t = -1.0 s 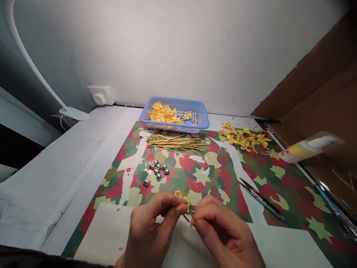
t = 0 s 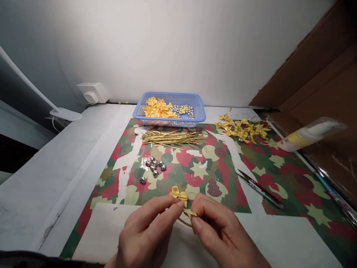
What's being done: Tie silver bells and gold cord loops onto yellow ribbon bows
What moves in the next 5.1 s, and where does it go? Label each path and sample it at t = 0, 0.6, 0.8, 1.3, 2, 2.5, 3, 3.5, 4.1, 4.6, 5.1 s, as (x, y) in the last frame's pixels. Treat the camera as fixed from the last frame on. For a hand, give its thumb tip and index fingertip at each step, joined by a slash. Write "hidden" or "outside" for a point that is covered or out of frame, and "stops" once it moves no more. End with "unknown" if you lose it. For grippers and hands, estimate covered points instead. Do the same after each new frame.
gold cord loop: (187, 218) (190, 223) (191, 223) (192, 224) (189, 221) (191, 226) (185, 224) (185, 219) (182, 217) (181, 216) (178, 215)
left hand: (169, 214)/(183, 207) (169, 218)/(185, 216) (170, 218)/(187, 215) (174, 218)/(187, 218) (163, 213)/(179, 215) (168, 215)/(185, 217) (170, 211)/(181, 218) (177, 209)/(179, 222) (173, 208)/(175, 219) (169, 204)/(177, 202) (169, 205)/(180, 217)
right hand: (192, 214)/(204, 233) (192, 221)/(206, 235) (192, 221)/(207, 235) (192, 221)/(205, 235) (193, 215)/(208, 236) (193, 222)/(208, 238) (192, 211)/(189, 218) (192, 207)/(185, 212) (193, 207)/(184, 213) (194, 208)/(182, 207) (198, 209)/(177, 200)

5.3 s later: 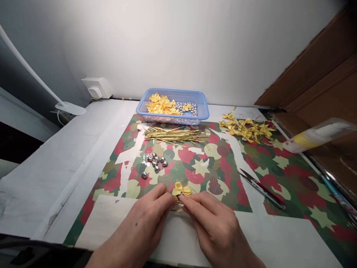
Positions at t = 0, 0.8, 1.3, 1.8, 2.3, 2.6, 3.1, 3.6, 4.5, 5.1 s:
gold cord loop: (177, 208) (183, 211) (184, 216) (186, 219) (186, 218) (185, 216) (185, 215) (185, 216) (192, 209) (187, 214)
yellow ribbon bow with silver bell: (181, 190) (181, 190) (181, 190) (181, 190) (181, 190) (181, 190) (181, 190) (181, 190) (188, 194) (191, 197)
left hand: (165, 202)/(176, 214) (174, 203)/(180, 211) (183, 202)/(178, 220) (183, 201)/(183, 224) (186, 210)/(188, 223) (184, 208)/(187, 223) (182, 209)/(189, 221) (181, 208)/(185, 225) (178, 183)/(184, 179) (176, 191)/(191, 188)
right hand: (198, 206)/(179, 199) (194, 206)/(187, 218) (191, 211)/(182, 204) (192, 208)/(189, 226) (192, 208)/(188, 221) (193, 208)/(185, 213) (193, 207)/(185, 214) (192, 207)/(186, 219) (205, 199)/(198, 207) (199, 204)/(195, 215)

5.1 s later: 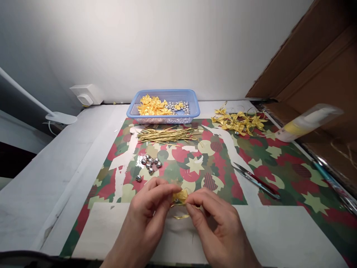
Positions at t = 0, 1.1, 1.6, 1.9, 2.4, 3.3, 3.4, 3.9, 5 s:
gold cord loop: (180, 214) (180, 213) (177, 214) (177, 216) (172, 224) (173, 222) (173, 221) (174, 218) hidden
yellow ribbon bow with silver bell: (179, 197) (177, 199) (179, 197) (178, 199) (175, 202) (174, 202) (174, 202) (175, 203) (173, 209)
needle with thin thread: hidden hidden (188, 202) (196, 199) (177, 211) (177, 212) (177, 211) (175, 210) hidden
left hand: (169, 192)/(183, 187) (174, 204)/(179, 200) (171, 200)/(175, 200) (171, 202)/(175, 203) (178, 192)/(175, 187) (173, 201)/(171, 200) (172, 202)/(171, 200) (169, 207)/(166, 205) (173, 211)/(169, 215)
right hand: (192, 202)/(188, 214) (190, 205)/(182, 210) (196, 201)/(183, 195) (222, 199)/(211, 187) (196, 219)/(181, 220) (191, 219)/(181, 218) (191, 219)/(181, 217) (187, 218)/(179, 222) unknown

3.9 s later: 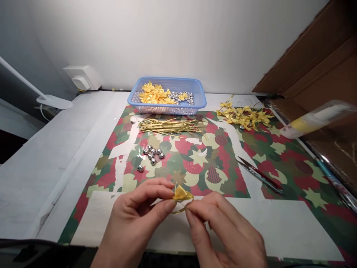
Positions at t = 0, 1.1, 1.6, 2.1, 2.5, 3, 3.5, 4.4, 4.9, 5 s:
gold cord loop: (180, 209) hidden hidden hidden (180, 242) (177, 232) (169, 222) (175, 263) (178, 266) (176, 258)
yellow ribbon bow with silver bell: (182, 194) (181, 200) (176, 199) (177, 204) (181, 224) (176, 218) (169, 205) (178, 235) (184, 241) (181, 235)
needle with thin thread: (181, 201) hidden hidden hidden hidden (178, 209) (199, 217) (164, 208) (177, 167) (181, 166)
left hand: (174, 198)/(171, 196) (179, 202)/(175, 206) (177, 198)/(171, 198) (176, 204)/(169, 191) (178, 222)/(163, 162) (173, 216)/(168, 171) (165, 203)/(160, 167) (182, 229)/(172, 212) (182, 239)/(177, 240) (180, 233)/(176, 234)

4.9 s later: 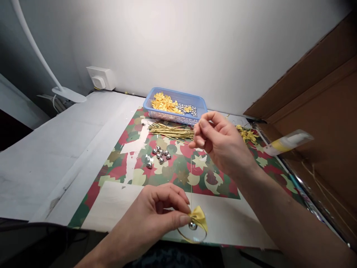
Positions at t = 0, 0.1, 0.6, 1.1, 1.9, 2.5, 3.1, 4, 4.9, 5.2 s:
gold cord loop: (192, 235) (190, 230) (191, 232) (190, 213) (188, 214) (187, 215) (190, 221) (188, 219) (191, 218) (196, 221)
yellow ribbon bow with silver bell: (196, 218) (194, 214) (196, 218) (193, 197) (191, 197) (190, 199) (190, 200) (190, 201) (189, 200) (191, 203)
needle with thin thread: (192, 162) (194, 162) (201, 171) hidden hidden hidden hidden hidden hidden hidden
left hand: (194, 218)/(191, 217) (192, 213)/(190, 212) (191, 212)/(196, 221) (184, 196)/(191, 197) (185, 199)/(186, 202) (184, 196)/(186, 203) (182, 199)/(195, 203) (176, 201)/(185, 202) (186, 202)/(191, 201) (189, 207)/(194, 202)
right hand: (199, 121)/(201, 127) (205, 118)/(207, 124) (211, 123)/(216, 130) (193, 190)/(193, 202) (199, 189)/(191, 193) (212, 202)/(203, 205) (208, 193)/(199, 204) (200, 192)/(198, 200) (196, 194)/(190, 201) (197, 193)/(194, 201)

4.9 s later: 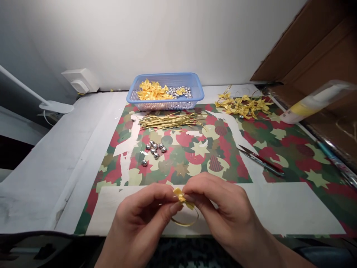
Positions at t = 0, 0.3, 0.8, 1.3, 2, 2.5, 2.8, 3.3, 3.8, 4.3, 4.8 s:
gold cord loop: (185, 220) (190, 222) (189, 224) (187, 227) (188, 227) (183, 228) (186, 229) (181, 221) stops
yellow ribbon bow with silver bell: (183, 198) (185, 201) (190, 203) (188, 209) (184, 207) (182, 210) (185, 206) (180, 202) stops
left hand: (180, 200)/(184, 199) (184, 205)/(188, 200) (184, 200)/(187, 210) (180, 201)/(186, 213) (182, 207)/(180, 215) (176, 204)/(179, 216) (184, 213)/(179, 217) (178, 200)/(180, 212) (171, 202)/(176, 218) stops
right hand: (191, 190)/(183, 200) (192, 189)/(187, 199) (194, 189)/(187, 201) (194, 194)/(184, 207) (192, 198)/(180, 203) (193, 197)/(181, 203) (192, 197)/(181, 205) (198, 195)/(184, 204) (207, 189)/(190, 205) (205, 189)/(191, 204) (204, 187)/(191, 204)

